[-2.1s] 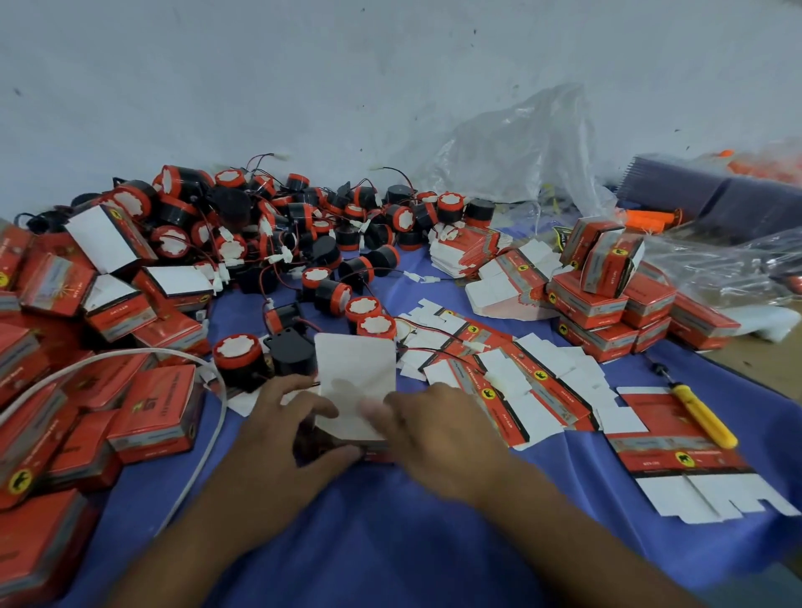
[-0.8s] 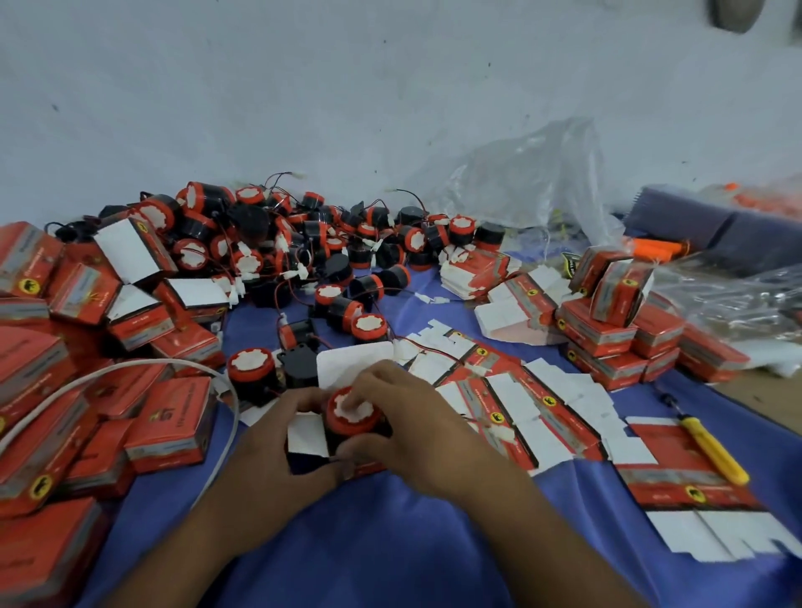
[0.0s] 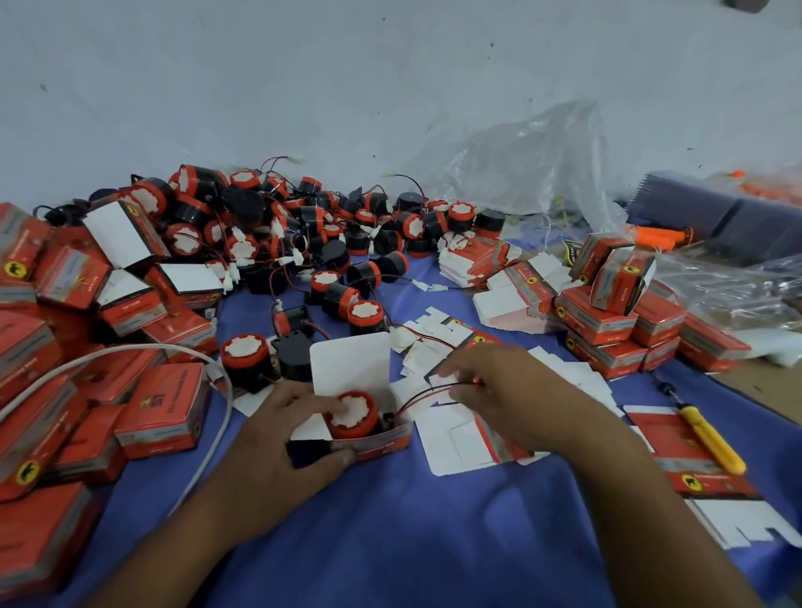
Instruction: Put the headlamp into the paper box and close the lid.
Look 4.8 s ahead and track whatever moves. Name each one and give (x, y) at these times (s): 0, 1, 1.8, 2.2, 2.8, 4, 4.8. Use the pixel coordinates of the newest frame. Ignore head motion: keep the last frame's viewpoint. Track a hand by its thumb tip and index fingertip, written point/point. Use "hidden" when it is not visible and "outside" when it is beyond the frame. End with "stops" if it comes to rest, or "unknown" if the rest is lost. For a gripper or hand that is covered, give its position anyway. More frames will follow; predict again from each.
red paper box: (363, 429) (360, 431) (356, 432) (356, 433) (354, 433) (331, 420) (340, 419)
left hand: (348, 455)/(348, 405) (353, 452)/(360, 408) (353, 455)/(364, 408) (353, 455)/(363, 407) (354, 455)/(363, 406) (318, 412)/(322, 409) (331, 431)/(334, 388)
right hand: (445, 384)/(433, 370) (409, 343)/(402, 338) (377, 393)/(379, 392) (378, 390)/(360, 394) (374, 392)/(362, 390) (349, 407)/(336, 401) (352, 416)/(345, 384)

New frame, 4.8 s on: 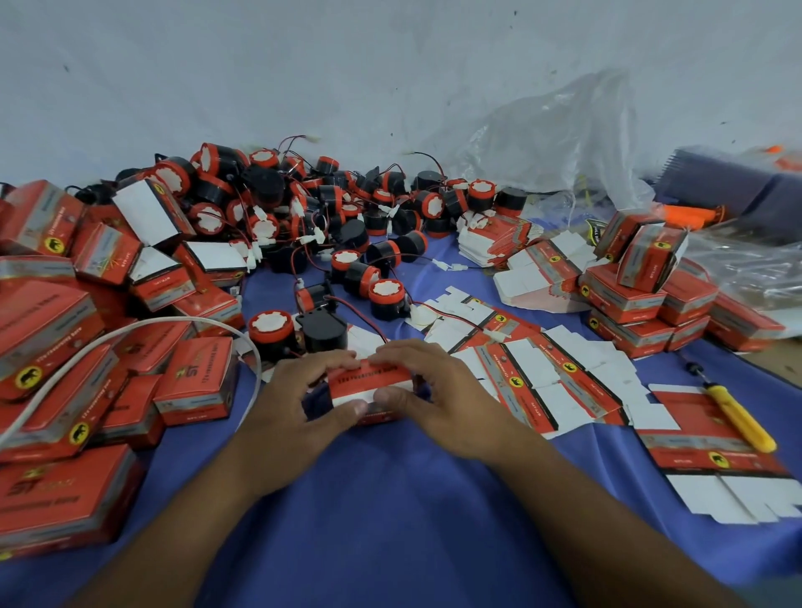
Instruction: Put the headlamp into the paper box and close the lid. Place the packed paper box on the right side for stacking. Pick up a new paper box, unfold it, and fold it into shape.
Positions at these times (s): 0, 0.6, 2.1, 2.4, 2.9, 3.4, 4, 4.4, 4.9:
red paper box: (370, 389) (369, 390) (369, 384) (365, 382) (383, 366) (788, 345) (784, 355) stops
red paper box: (514, 389) (514, 389) (514, 389) (514, 389) (514, 389) (514, 389) (500, 400) (426, 316) (356, 368)
left hand: (358, 402)/(360, 361) (355, 398)/(364, 360) (358, 397)/(367, 389) (358, 403)/(368, 394) (331, 382)/(343, 354) (332, 392)/(348, 395) (336, 397)/(349, 398) (372, 380)/(350, 319) (369, 396)/(359, 334)
right hand: (378, 388)/(370, 358) (380, 389)/(362, 364) (370, 394)/(368, 388) (376, 393)/(379, 401) (380, 406)/(354, 358) (716, 376)/(736, 363) (473, 394)/(525, 350) (437, 324)/(439, 310) (343, 431)/(363, 327)

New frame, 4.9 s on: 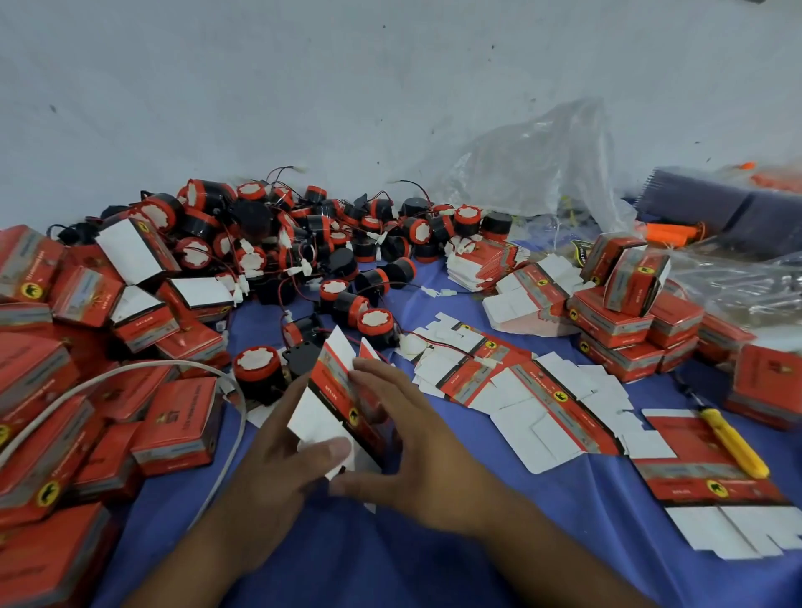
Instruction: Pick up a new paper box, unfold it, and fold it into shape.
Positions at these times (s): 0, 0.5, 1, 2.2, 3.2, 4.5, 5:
red paper box: (341, 411) (328, 430) (326, 426) (375, 400) (387, 443) (357, 442) (347, 439)
left hand: (354, 442)/(345, 372) (259, 440)/(340, 384) (295, 386)/(337, 391) (369, 426)/(347, 361) (408, 504)/(362, 356) (380, 461)/(360, 382) (368, 448)/(351, 377)
right hand: (330, 479)/(349, 365) (327, 508)/(346, 366) (356, 433)/(370, 358) (362, 417)/(363, 370) (394, 366)/(345, 386) (363, 422)/(337, 372) (350, 419)/(341, 382)

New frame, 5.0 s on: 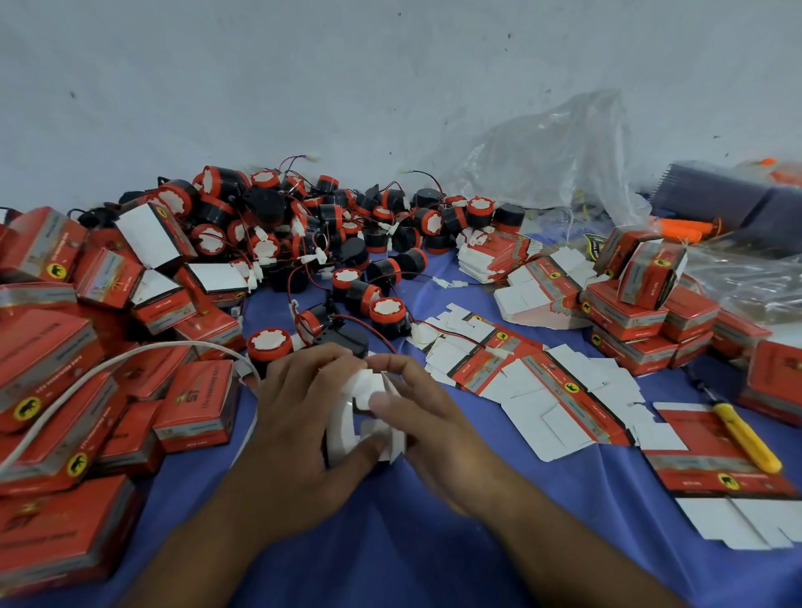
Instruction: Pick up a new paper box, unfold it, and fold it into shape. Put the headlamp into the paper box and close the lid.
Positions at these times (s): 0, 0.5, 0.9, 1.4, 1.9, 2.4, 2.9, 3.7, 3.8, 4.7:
red paper box: (366, 419) (355, 407) (367, 415) (361, 410) (361, 409) (360, 414) (365, 414) (374, 412) (370, 421) (372, 407)
left hand: (384, 430)/(367, 361) (365, 410)/(378, 354) (394, 455)/(381, 354) (391, 459)/(368, 349) (376, 439)/(373, 354) (380, 446)/(375, 361) (378, 446)/(368, 358) (385, 455)/(370, 351) (385, 463)/(370, 360) (354, 426)/(343, 401)
right hand: (367, 401)/(357, 366) (365, 375)/(350, 335) (349, 400)/(353, 355) (358, 411)/(353, 348) (355, 392)/(352, 342) (357, 400)/(355, 354) (358, 408)/(358, 345) (363, 446)/(359, 347) (361, 456)/(359, 353) (390, 396)/(418, 427)

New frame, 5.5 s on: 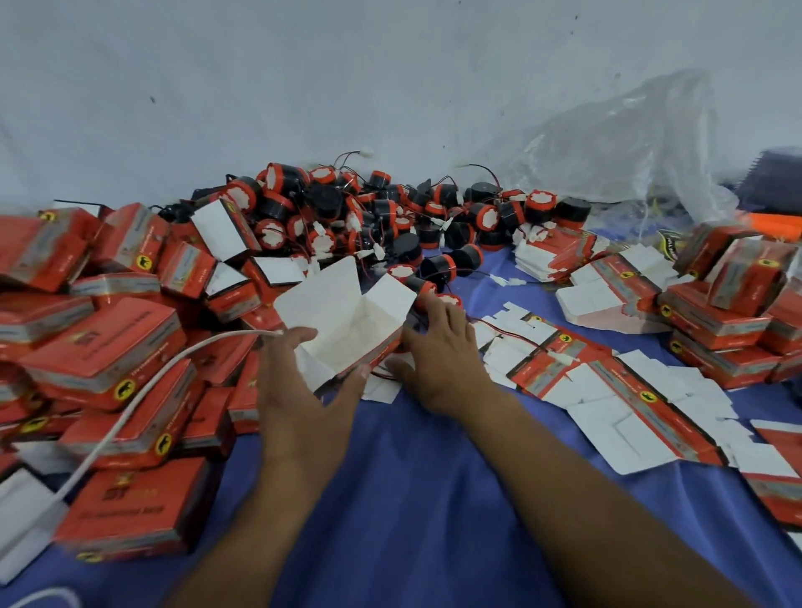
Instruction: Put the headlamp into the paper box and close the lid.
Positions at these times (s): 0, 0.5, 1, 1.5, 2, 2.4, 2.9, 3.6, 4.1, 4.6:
red paper box: (347, 328) (360, 331) (425, 399) (448, 412) (441, 425) (444, 426) (442, 429) (452, 426) (443, 423) (434, 413)
red and black headlamp: (446, 319) (448, 316) (551, 328) (593, 307) (460, 412) (459, 417) (461, 420) (463, 426) hidden hidden
left hand: (361, 368)/(317, 332) (375, 374)/(330, 334) (424, 432)/(399, 361) (439, 455)/(419, 376) (415, 428)/(425, 389) (406, 387)/(428, 398) (422, 403)/(420, 390) (440, 428)/(437, 446) (445, 424)/(431, 402) (437, 434)/(424, 384)
right hand: (387, 352)/(387, 319) (428, 313)/(438, 311) (532, 307)/(530, 313) (602, 284)/(575, 287) (456, 375)/(463, 387) (449, 375)/(454, 378) (432, 406)/(454, 400) (463, 398)/(463, 398) (444, 392)/(444, 410) (429, 402)/(424, 414)

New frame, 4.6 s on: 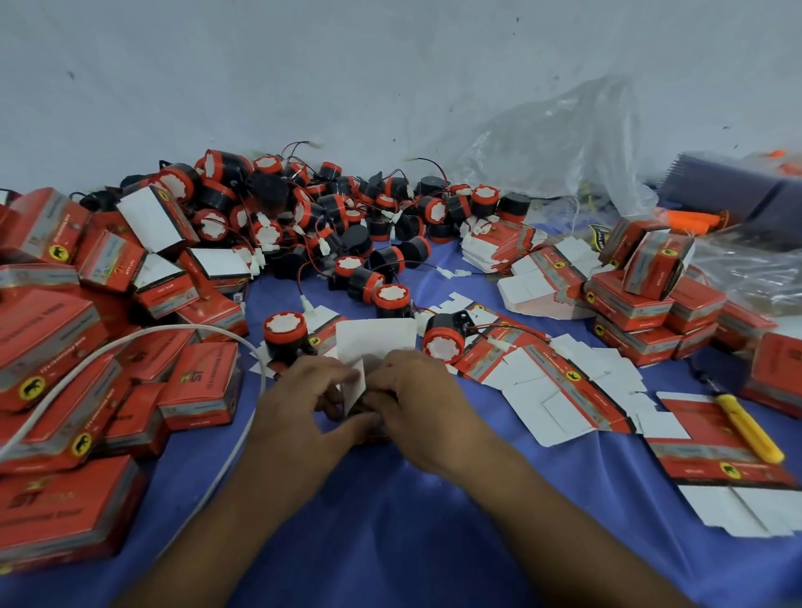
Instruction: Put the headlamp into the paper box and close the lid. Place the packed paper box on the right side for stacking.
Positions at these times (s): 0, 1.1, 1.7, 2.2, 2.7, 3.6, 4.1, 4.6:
red paper box: (373, 399) (386, 401) (381, 399) (381, 406) (377, 403) (375, 398) (414, 359) (786, 325)
left hand: (377, 418)/(364, 371) (370, 402)/(378, 392) (364, 410)/(374, 372) (362, 409)/(372, 375) (367, 427)/(373, 373) (356, 414)/(370, 367) (349, 398)/(351, 348) (348, 407)/(363, 403)
right hand: (369, 389)/(366, 401) (413, 377)/(414, 405) (392, 406)/(384, 371) (398, 395)/(384, 371) (398, 401)/(379, 377) (403, 413)/(394, 392) (440, 377)/(444, 338) (729, 338)/(744, 343)

